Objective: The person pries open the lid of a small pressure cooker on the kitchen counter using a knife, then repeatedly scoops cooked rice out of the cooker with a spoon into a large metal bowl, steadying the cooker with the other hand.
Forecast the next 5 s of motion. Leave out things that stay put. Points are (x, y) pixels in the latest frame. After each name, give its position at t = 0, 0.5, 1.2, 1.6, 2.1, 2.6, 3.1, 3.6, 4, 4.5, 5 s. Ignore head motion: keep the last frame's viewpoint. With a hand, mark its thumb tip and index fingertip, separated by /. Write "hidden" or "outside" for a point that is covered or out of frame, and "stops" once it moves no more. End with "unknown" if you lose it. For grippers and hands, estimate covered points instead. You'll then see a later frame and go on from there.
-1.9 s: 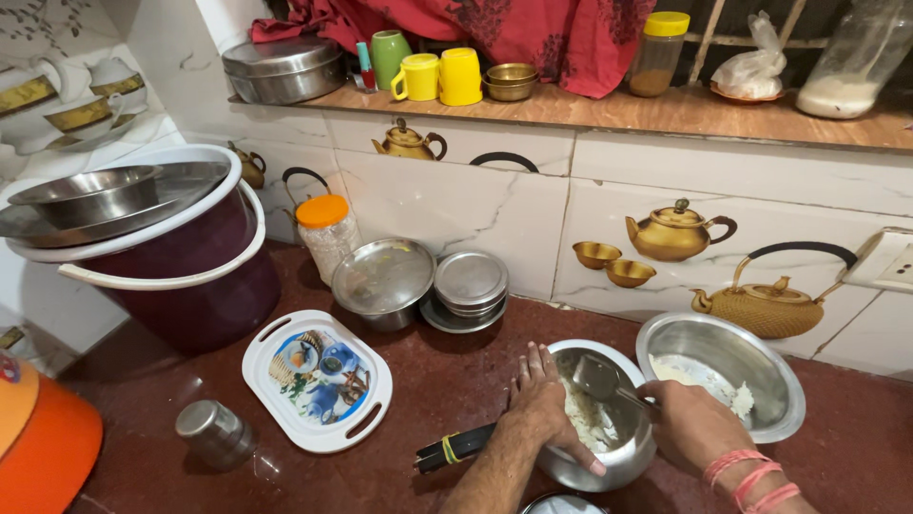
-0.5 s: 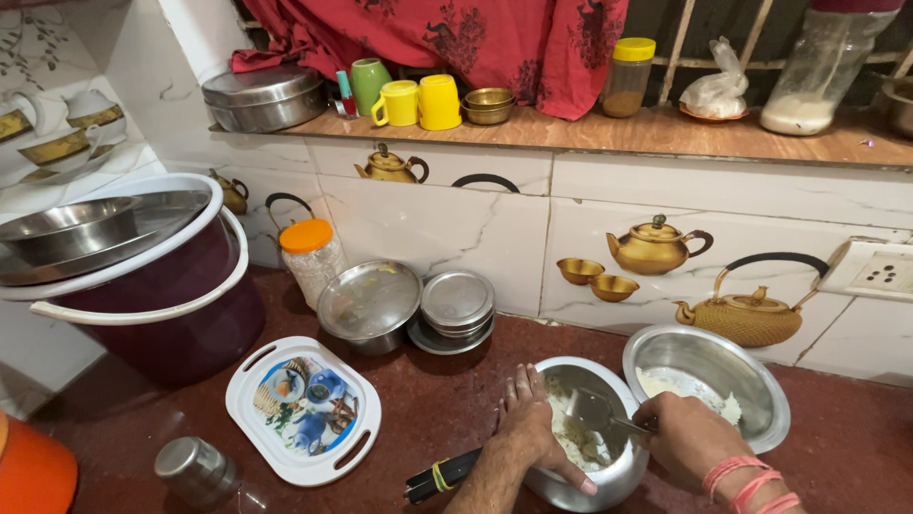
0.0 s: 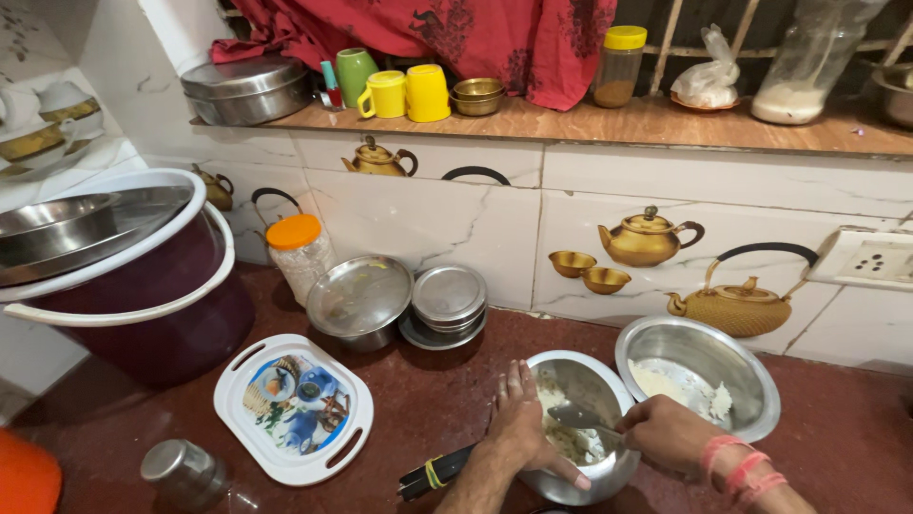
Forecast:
metal serving spoon: (592, 424) (571, 422) (561, 415) (552, 413) (553, 414) (549, 414) (551, 414) (551, 414) (573, 420) (625, 415) (730, 401)
left hand: (581, 488)/(516, 362) (575, 489)/(509, 365) (575, 483)/(502, 367) (572, 483)/(501, 370) (574, 483)/(501, 367) (572, 480)/(499, 366) (568, 475)/(500, 365) (567, 478)/(499, 368) (574, 482)/(499, 369) (578, 486)/(503, 369) (582, 488)/(506, 366)
right hand: (628, 438)/(620, 432) (596, 432)/(586, 437) (580, 426)/(577, 425) (569, 425)/(565, 418) (566, 428)/(565, 420) (560, 425)/(560, 417) (564, 436)/(561, 429) (562, 428)/(557, 424) (590, 447)/(590, 437) (660, 457)/(655, 445) (759, 433)/(757, 413)

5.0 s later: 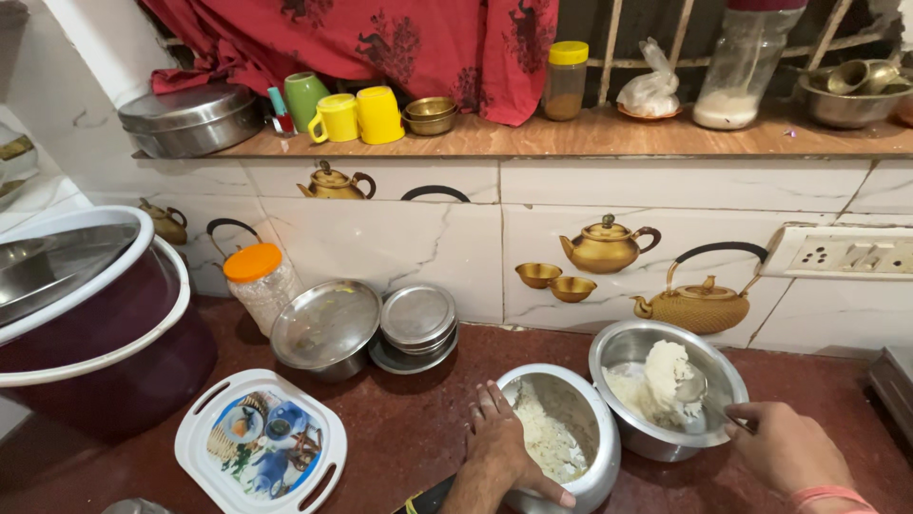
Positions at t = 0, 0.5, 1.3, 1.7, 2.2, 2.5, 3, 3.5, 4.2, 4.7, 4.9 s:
metal serving spoon: (706, 401) (680, 372) (585, 437) (585, 432) (576, 434) (564, 419) (552, 417) (566, 439) (589, 429) (572, 448) (563, 447)
left hand: (567, 506)/(483, 384) (565, 507)/(484, 386) outside/(511, 372) (566, 511)/(513, 373) (562, 500)/(489, 377) (561, 501)/(490, 377) (559, 497)/(487, 375) (569, 506)/(496, 380) stops
right hand: (736, 432)/(732, 411) (713, 419)/(714, 396) (633, 477)/(615, 447) (625, 464)/(609, 444) (613, 445)/(611, 442) (591, 430)/(597, 421) (574, 434)/(580, 428) (587, 436)/(591, 429) (623, 437)/(627, 435) (600, 445)/(609, 445) (584, 448)/(599, 453)

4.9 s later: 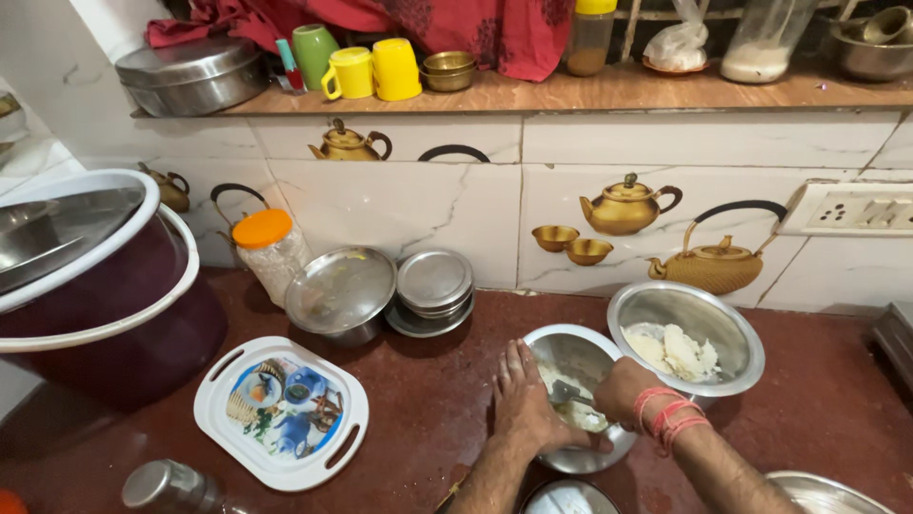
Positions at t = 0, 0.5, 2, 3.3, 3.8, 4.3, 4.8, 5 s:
small metal pressure cooker: (575, 398) (566, 398) (573, 393) (574, 393) (573, 391) (571, 395) (558, 403) (549, 389)
metal serving spoon: (579, 397) (570, 402) (688, 361) (585, 395) (586, 399) (583, 396) (580, 401) (574, 396)
left hand: (602, 452)/(512, 339) (589, 431)/(505, 341) (605, 444)/(508, 342) (531, 459)/(497, 364) (531, 472)/(496, 407) (543, 464)/(483, 378) (489, 449)/(479, 435) (473, 430)/(471, 415)
right hand: (601, 397)/(613, 402) (594, 400)/(605, 398) (724, 397)/(719, 389) (645, 414)/(628, 404) (635, 416)/(621, 405) (633, 422)/(618, 410) (628, 430)/(612, 410) (627, 429)/(606, 397)

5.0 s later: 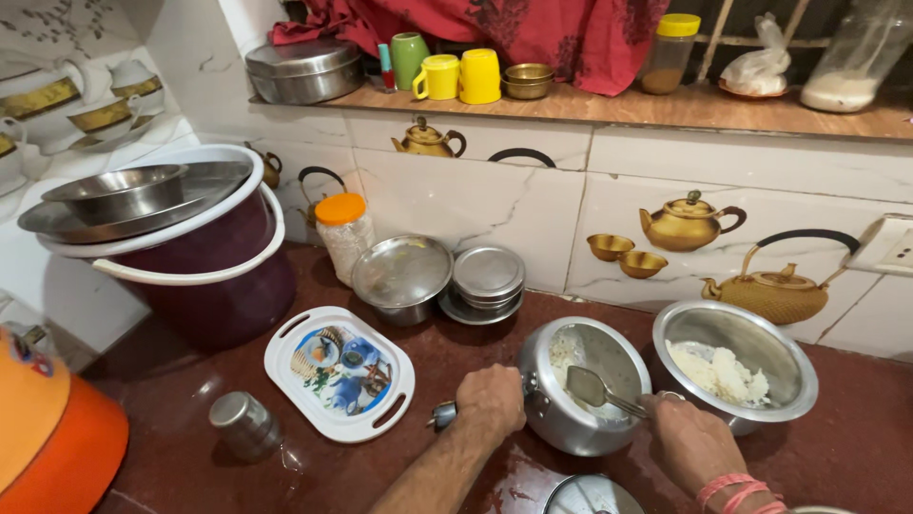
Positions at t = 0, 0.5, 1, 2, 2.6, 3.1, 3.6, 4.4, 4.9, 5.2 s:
metal serving spoon: (608, 395) (624, 410) (633, 397) (596, 378) (610, 389) (631, 391) (601, 399) (584, 388) (591, 380) (613, 385)
left hand: (507, 412)/(507, 400) (508, 416)/(508, 407) (507, 439)/(498, 425) (578, 445)/(542, 328) (588, 452)/(546, 330) (595, 448)/(539, 327) (601, 447)/(538, 331) (605, 447)/(542, 330) stops
right hand: (657, 434)/(640, 401) (654, 442)/(661, 426) (691, 434)/(668, 408) (622, 390)/(628, 390) (634, 412)/(631, 397) (659, 410)/(656, 402) (629, 410)/(631, 401) (601, 398)/(602, 393) (606, 392)/(605, 386) (637, 407)/(634, 398)

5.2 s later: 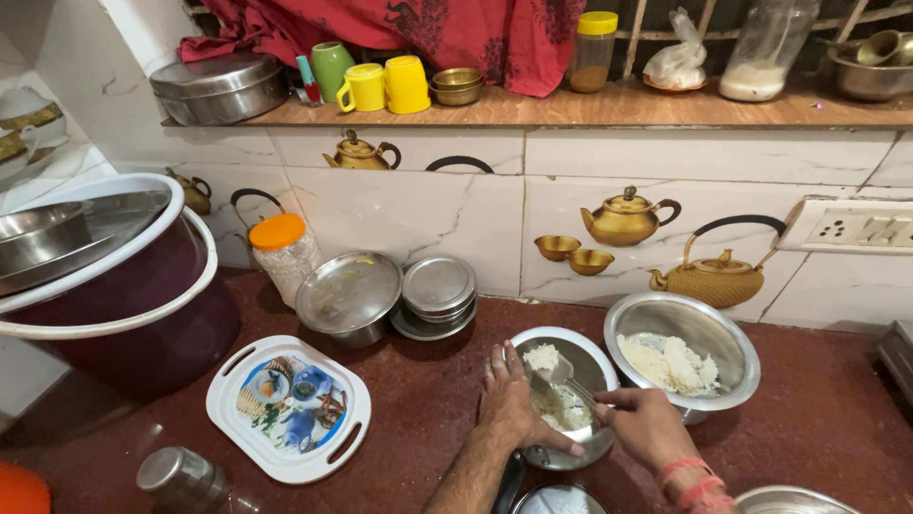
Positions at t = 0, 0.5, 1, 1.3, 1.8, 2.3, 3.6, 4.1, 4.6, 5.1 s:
metal serving spoon: (578, 390) (627, 406) (732, 370) (733, 365) (658, 361) (579, 403) (567, 410) (541, 394) (558, 386) (600, 398)
left hand: (577, 457)/(501, 344) (577, 465)/(514, 342) (573, 473)/(534, 340) (576, 474)/(534, 338) (582, 454)/(503, 340) (581, 454)/(496, 345) stops
right hand: (602, 410)/(600, 400) (659, 438)/(656, 432) (766, 403)/(760, 387) (779, 404)/(764, 382) (709, 392)/(704, 387) (609, 391)/(620, 388) (597, 413)/(604, 416) (563, 403)/(561, 398) (581, 401)/(583, 395) (638, 426)/(631, 424)

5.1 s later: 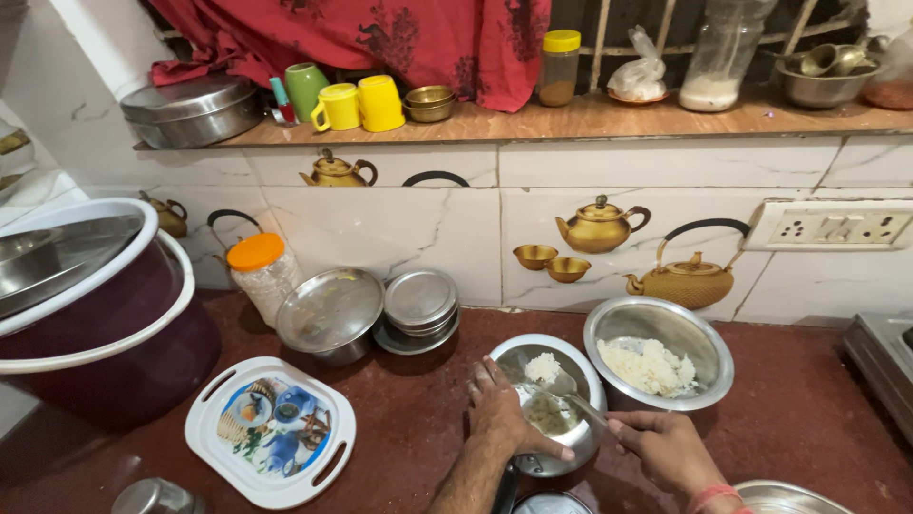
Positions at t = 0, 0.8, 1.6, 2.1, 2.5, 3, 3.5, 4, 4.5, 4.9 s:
metal serving spoon: (579, 401) (703, 368) (585, 396) (572, 415) (558, 419) (553, 406) (550, 405) (548, 404) (527, 398) (533, 395)
left hand: (570, 459)/(479, 360) (563, 469)/(500, 350) (568, 464)/(491, 355) (570, 460)/(485, 356) (567, 458)/(486, 355) (568, 458)/(486, 353) (562, 454)/(487, 357) (566, 447)/(484, 356) (539, 436)/(484, 360) (564, 450)/(479, 360)
right hand: (616, 427)/(610, 426) (747, 411)/(731, 379) (627, 413)/(630, 405) (596, 393)/(605, 390) (579, 403)/(589, 399) (577, 420)/(578, 411) (569, 420)/(573, 412) (564, 421)/(573, 415) (542, 409)/(544, 405) (554, 407)/(554, 405)

